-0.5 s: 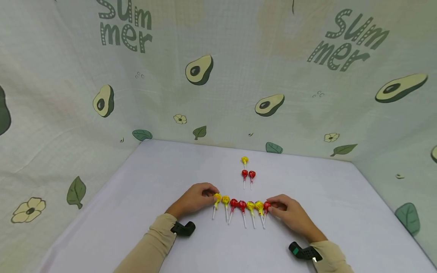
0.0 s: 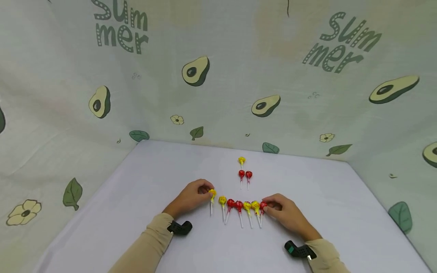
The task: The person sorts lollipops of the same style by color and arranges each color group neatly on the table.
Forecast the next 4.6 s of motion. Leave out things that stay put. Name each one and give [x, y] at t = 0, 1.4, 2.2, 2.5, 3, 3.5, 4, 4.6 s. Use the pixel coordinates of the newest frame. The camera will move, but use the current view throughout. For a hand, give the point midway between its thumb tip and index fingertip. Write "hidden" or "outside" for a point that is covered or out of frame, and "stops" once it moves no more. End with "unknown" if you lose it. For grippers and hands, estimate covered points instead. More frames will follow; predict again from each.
yellow lollipop: [213, 193] [217, 183] [228, 164] [229, 162] [230, 163] [231, 162] stops
left hand: [214, 194] [219, 183] [230, 162] [230, 160] [232, 162] [233, 161] stops

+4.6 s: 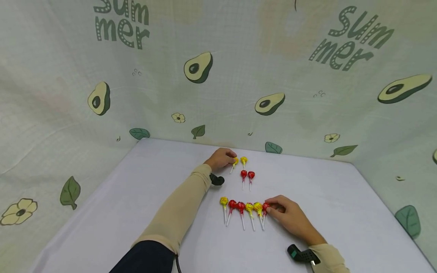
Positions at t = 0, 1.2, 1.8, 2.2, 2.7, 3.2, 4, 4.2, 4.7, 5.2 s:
left hand: [237, 160] [238, 160] [238, 159] [232, 160] [228, 174] [225, 190] [225, 200] stops

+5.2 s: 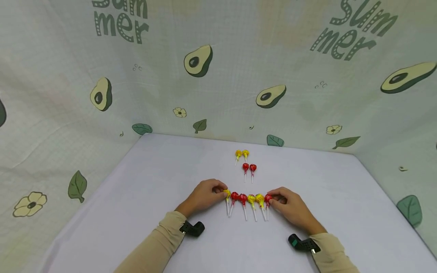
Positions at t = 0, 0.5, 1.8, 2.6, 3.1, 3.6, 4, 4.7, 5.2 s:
red lollipop: [268, 199] [269, 198] [273, 192] [274, 191] [276, 189] [274, 188] [273, 183] [267, 174] [264, 170]
right hand: [271, 201] [273, 201] [276, 192] [278, 190] [279, 188] [279, 187] [277, 182] [271, 173] [268, 168]

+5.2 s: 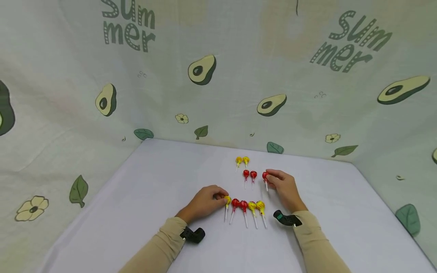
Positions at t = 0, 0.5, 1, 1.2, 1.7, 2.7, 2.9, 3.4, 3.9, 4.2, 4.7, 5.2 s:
right hand: [269, 174] [267, 171] [265, 173] [265, 173] [264, 174] [265, 176] [265, 176] [267, 175] [268, 182] [269, 192] [264, 206] [264, 206]

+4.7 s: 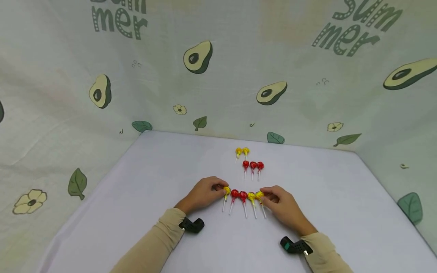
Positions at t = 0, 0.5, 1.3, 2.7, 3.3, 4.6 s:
yellow lollipop: [227, 190] [227, 190] [225, 187] [226, 171] [229, 165] [228, 156]
left hand: [228, 192] [229, 192] [227, 189] [227, 171] [231, 165] [229, 156]

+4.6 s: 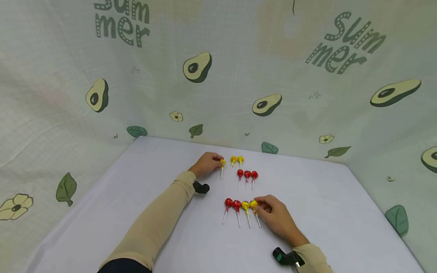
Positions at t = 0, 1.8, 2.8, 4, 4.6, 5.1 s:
yellow lollipop: [223, 163] [229, 158] stops

